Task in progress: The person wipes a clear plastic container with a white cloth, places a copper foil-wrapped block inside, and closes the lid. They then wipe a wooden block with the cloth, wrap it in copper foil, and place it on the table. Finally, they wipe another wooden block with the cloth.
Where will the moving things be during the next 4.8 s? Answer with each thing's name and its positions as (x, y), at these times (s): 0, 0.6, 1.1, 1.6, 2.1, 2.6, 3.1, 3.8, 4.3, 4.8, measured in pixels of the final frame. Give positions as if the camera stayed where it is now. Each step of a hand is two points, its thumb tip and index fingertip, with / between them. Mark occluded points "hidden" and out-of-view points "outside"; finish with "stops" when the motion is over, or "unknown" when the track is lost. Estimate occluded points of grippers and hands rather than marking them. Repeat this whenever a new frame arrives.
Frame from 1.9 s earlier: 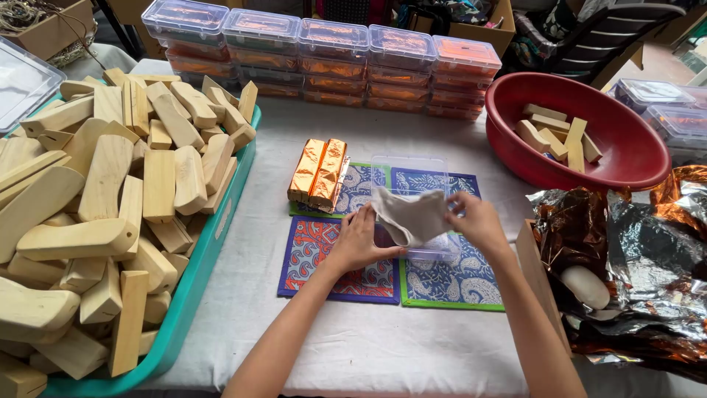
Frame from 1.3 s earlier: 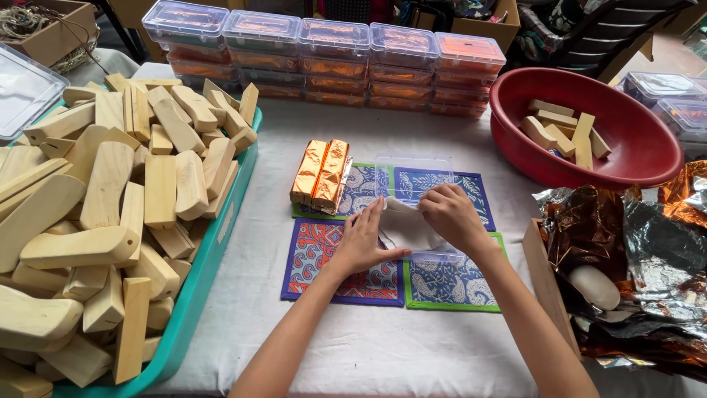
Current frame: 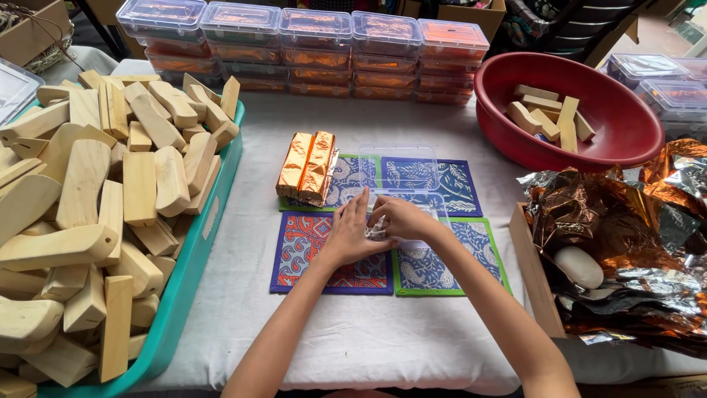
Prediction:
white cloth: (378, 229) (412, 225) (376, 233) (384, 217) (411, 233) (374, 234) (422, 224) (375, 233) (404, 216) (377, 231)
right hand: (383, 231)/(370, 229) (428, 216)/(415, 212) (372, 226)/(369, 226) (386, 231)/(381, 213) (424, 236)/(414, 236) (381, 233)/(367, 229) (422, 212)/(419, 213) (379, 231)/(368, 228) (412, 207)/(405, 204) (395, 236)/(379, 233)

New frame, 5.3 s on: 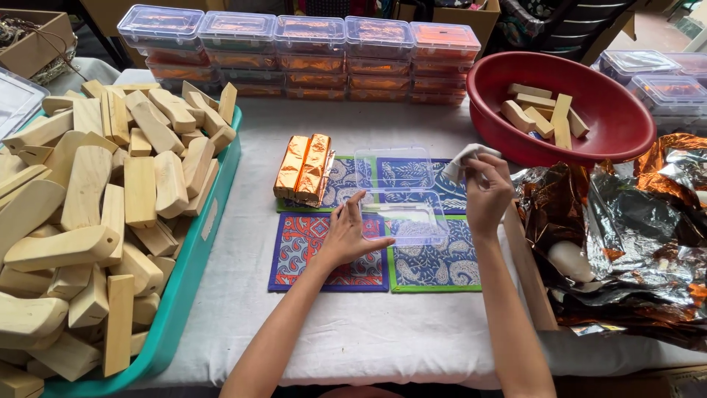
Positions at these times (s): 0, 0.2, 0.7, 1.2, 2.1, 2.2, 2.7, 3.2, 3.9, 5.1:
white cloth: (464, 161) (467, 193) (482, 193) stops
copper foil-wrapped block: (314, 168) (314, 168) (314, 168) (319, 156) (385, 154) (405, 168) (418, 187) (410, 181) (421, 177) (414, 209)
left hand: (392, 245)/(358, 190) (393, 245)/(361, 188) (331, 177)/(325, 177) (320, 177)/(305, 169) (384, 175)/(354, 154) (395, 189)/(370, 164) (399, 205)/(394, 177) (392, 203)/(386, 174) (421, 207)/(393, 177) (383, 181)/(384, 169)
right hand: (464, 168)/(463, 159) (460, 202)/(454, 193) (442, 184)/(443, 169) (419, 195)/(419, 184) (415, 191)/(433, 162) (422, 186)/(439, 159) (440, 185)/(434, 162) (436, 186)/(430, 180) (417, 190)/(430, 166) (420, 208)/(408, 192)

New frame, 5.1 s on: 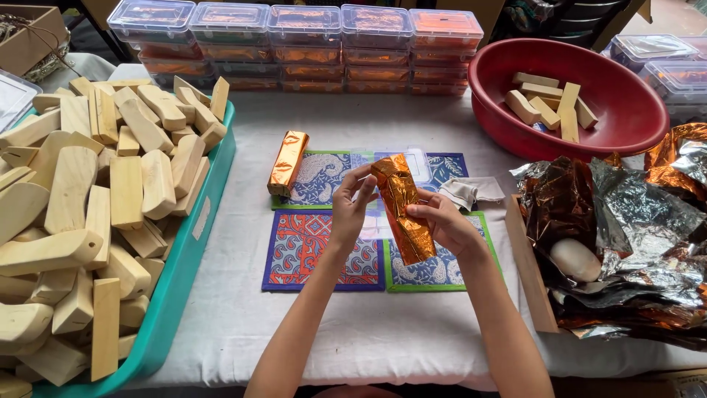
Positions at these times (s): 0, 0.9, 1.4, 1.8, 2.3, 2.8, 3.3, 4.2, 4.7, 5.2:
copper foil-wrapped block: (403, 209) (398, 209) (401, 227) stops
copper foil-wrapped block: (288, 163) (288, 163) (288, 163) (288, 163) (288, 163) (285, 158) (291, 154) (398, 189) (400, 185) (405, 200)
left hand: (372, 180)/(374, 166) (390, 222)/(375, 174) (387, 226)/(376, 214) (383, 220)/(380, 214) (382, 219)/(380, 217) (308, 169)/(284, 149) (299, 168)/(267, 155) (392, 207)/(376, 181) (398, 206)/(372, 177) (387, 221)/(382, 178)
right hand: (412, 207)/(400, 190) (403, 218)/(391, 190) (407, 230)/(396, 209) (408, 221)/(404, 219) (416, 219)/(408, 214) (408, 195)/(407, 179) (415, 191)/(418, 169) (417, 190)/(400, 182) (425, 185)/(412, 175) (422, 193)/(427, 167)

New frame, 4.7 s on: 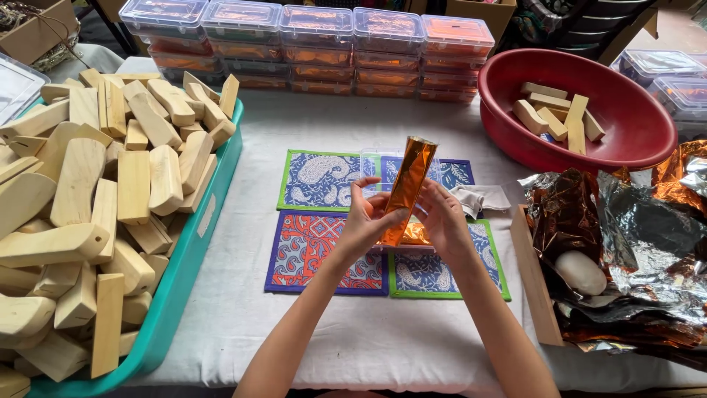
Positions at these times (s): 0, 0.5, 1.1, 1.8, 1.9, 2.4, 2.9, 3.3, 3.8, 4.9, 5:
copper foil-wrapped block: (407, 191) (410, 206) (407, 214) (400, 211) stops
left hand: (403, 212)/(378, 181) (391, 226)/(387, 183) (399, 229)/(402, 204) (367, 217)/(372, 201) (369, 215)/(370, 194) (363, 232)/(351, 180) (353, 189)/(350, 183) (353, 184)/(363, 188) (365, 206)/(366, 192) (383, 245)/(390, 204) (382, 241)/(386, 201)
right hand: (431, 192)/(418, 181) (427, 200)/(433, 174) (428, 212)/(427, 201) (434, 219)/(429, 193) (436, 214)/(430, 194) (435, 195)/(439, 181) (446, 184)/(442, 177) (465, 181)/(440, 189) (432, 208)/(433, 190) (426, 218)/(420, 205) (428, 236)/(416, 205)

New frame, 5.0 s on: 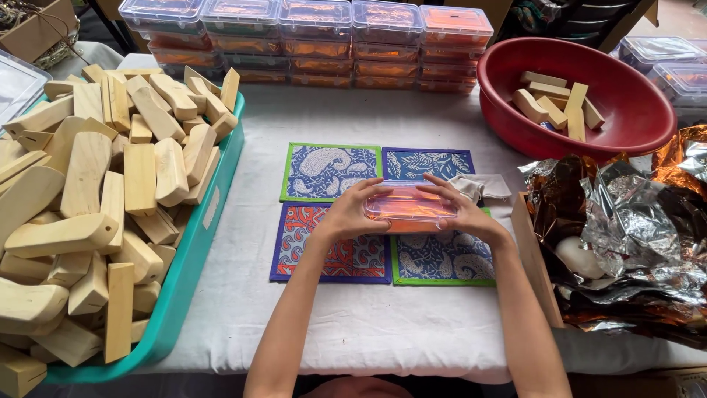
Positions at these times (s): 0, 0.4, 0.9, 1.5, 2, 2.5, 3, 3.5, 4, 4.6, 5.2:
white cloth: (482, 188) (482, 188) (482, 188) (482, 188) (482, 188) (482, 188) (482, 188) (470, 188) (419, 194) (374, 195) (383, 174)
clear plastic container with hinged lid: (410, 208) (405, 195) (409, 200) (409, 199) (409, 199) (407, 186) (401, 192) (402, 192) (399, 194) (403, 194) (405, 193)
copper foil-wrapped block: (410, 214) (406, 201) (408, 202) (408, 201) (407, 201) (407, 187) (402, 194) (404, 197) (386, 200) (421, 199) (424, 199)
copper foil-wrapped block: (408, 197) (405, 187) (406, 220) (406, 220) (406, 219) (403, 199) (400, 180) (400, 179) (386, 181) (413, 181) (418, 179)
left hand: (387, 228)/(391, 189) (390, 216)/(374, 173) (393, 199)/(387, 171) (394, 197)/(392, 171) (394, 195)/(394, 175) (383, 203)/(383, 162) (395, 215)/(378, 196) (391, 222)/(361, 164) stops
right hand: (432, 222)/(420, 193) (427, 222)/(422, 185) (435, 198)/(437, 164) (435, 192)/(431, 172) (435, 191)/(430, 177) (423, 206)/(430, 173) (422, 219)/(428, 202) (471, 193)/(478, 183) (423, 190)/(422, 179) (380, 207)/(370, 186) (387, 193)/(376, 180)

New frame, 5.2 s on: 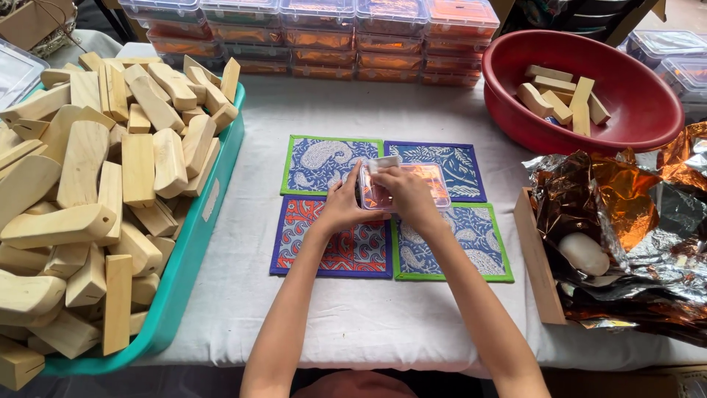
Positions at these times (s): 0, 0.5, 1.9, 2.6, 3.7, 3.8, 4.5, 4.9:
white cloth: (384, 168) (421, 184) (394, 172) (456, 176) (472, 176) stops
clear plastic container with hinged lid: (405, 188) (402, 190) (403, 188) (403, 188) (404, 174) (403, 174) (385, 157) (405, 152)
copper foil-wrapped block: (425, 193) (397, 195) (388, 196) (404, 194) (404, 167) (404, 168) (386, 147) (404, 142)
copper foil-wrapped block: (419, 174) (395, 176) (420, 174) (402, 175) (400, 190) (400, 190) (386, 170) (406, 165)
left hand: (387, 220)/(356, 160) (387, 222)/(356, 161) (386, 221)/(357, 159) (387, 223)/(358, 160) (384, 197)/(355, 144) (381, 188)/(350, 144) (354, 163)/(346, 157) (376, 179)/(357, 155)
right hand: (388, 188)/(376, 175) (428, 194)/(419, 191) (399, 193)/(391, 184) (464, 178)/(458, 168) (428, 185)/(447, 150) (427, 185)/(446, 149) (418, 183)/(428, 157) (440, 171)/(446, 159)

